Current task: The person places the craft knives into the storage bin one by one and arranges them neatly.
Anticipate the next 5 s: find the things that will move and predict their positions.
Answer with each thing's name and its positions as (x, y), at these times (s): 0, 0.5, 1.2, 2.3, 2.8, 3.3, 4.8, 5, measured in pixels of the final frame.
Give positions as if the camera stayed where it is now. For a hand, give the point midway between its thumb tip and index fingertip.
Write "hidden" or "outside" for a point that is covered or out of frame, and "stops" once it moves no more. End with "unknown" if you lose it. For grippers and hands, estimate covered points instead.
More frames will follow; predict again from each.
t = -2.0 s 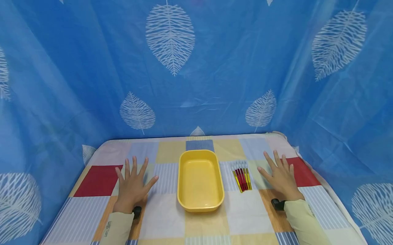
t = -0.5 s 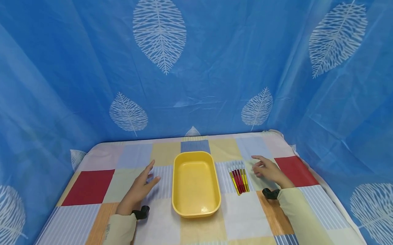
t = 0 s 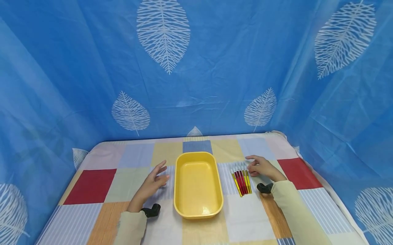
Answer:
yellow craft knife with clear cap: (247, 179) (247, 179) (248, 178) (240, 172) (229, 172) (218, 173) (192, 175) (190, 176)
left hand: (168, 169) (176, 171) (179, 175) stops
right hand: (249, 164) (247, 166) (246, 166) (238, 157) (227, 157) (216, 157) (191, 161) (190, 162)

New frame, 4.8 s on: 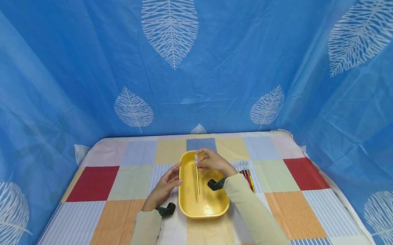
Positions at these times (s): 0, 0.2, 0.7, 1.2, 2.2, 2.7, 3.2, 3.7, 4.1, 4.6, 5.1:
yellow craft knife with clear cap: (197, 175) (195, 176) (192, 178) (188, 183) (187, 187) stops
right hand: (196, 160) (195, 161) (191, 165) (187, 170) (188, 167) (191, 164) (200, 162) (215, 161) (229, 161) (242, 160) (248, 160)

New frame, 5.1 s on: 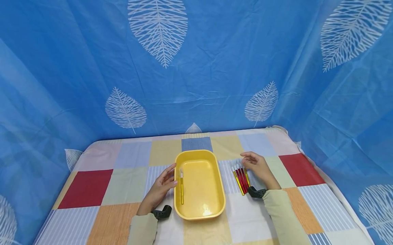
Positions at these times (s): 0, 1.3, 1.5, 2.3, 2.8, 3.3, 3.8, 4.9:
yellow craft knife with clear cap: (247, 178) (247, 177) (247, 176) (245, 174) (237, 173) (227, 174) (214, 175) (194, 180)
right hand: (244, 159) (245, 163) (244, 162) (241, 157) (233, 157) (223, 157) (212, 158) (192, 165)

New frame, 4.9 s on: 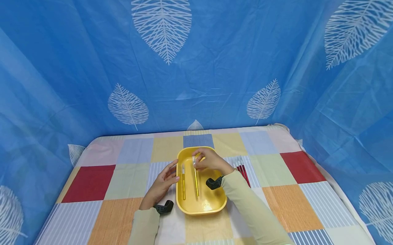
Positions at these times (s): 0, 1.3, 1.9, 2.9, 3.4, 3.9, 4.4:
yellow craft knife with clear cap: (196, 177) (187, 182) stops
right hand: (194, 162) (186, 168) (187, 167) (194, 159) (203, 157) (220, 155) (233, 153)

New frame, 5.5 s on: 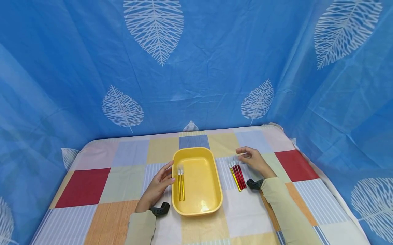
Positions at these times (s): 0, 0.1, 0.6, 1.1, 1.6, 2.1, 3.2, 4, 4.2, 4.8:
red craft knife with clear cap: (241, 174) (241, 174) (241, 174) (242, 173) (242, 171) (240, 169) (223, 168) (210, 171) (207, 171) (198, 173)
right hand: (239, 155) (239, 156) (238, 159) (237, 160) (239, 156) (238, 153) (221, 151) (208, 154) (205, 155) (197, 157)

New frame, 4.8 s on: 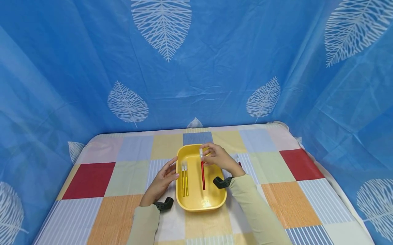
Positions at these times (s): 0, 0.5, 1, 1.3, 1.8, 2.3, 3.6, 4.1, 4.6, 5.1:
red craft knife with clear cap: (203, 170) (197, 173) (192, 175) (191, 178) (189, 180) stops
right hand: (201, 154) (195, 157) (191, 161) (190, 164) (188, 165) (190, 161) (205, 156) (225, 154) (232, 154) (238, 155)

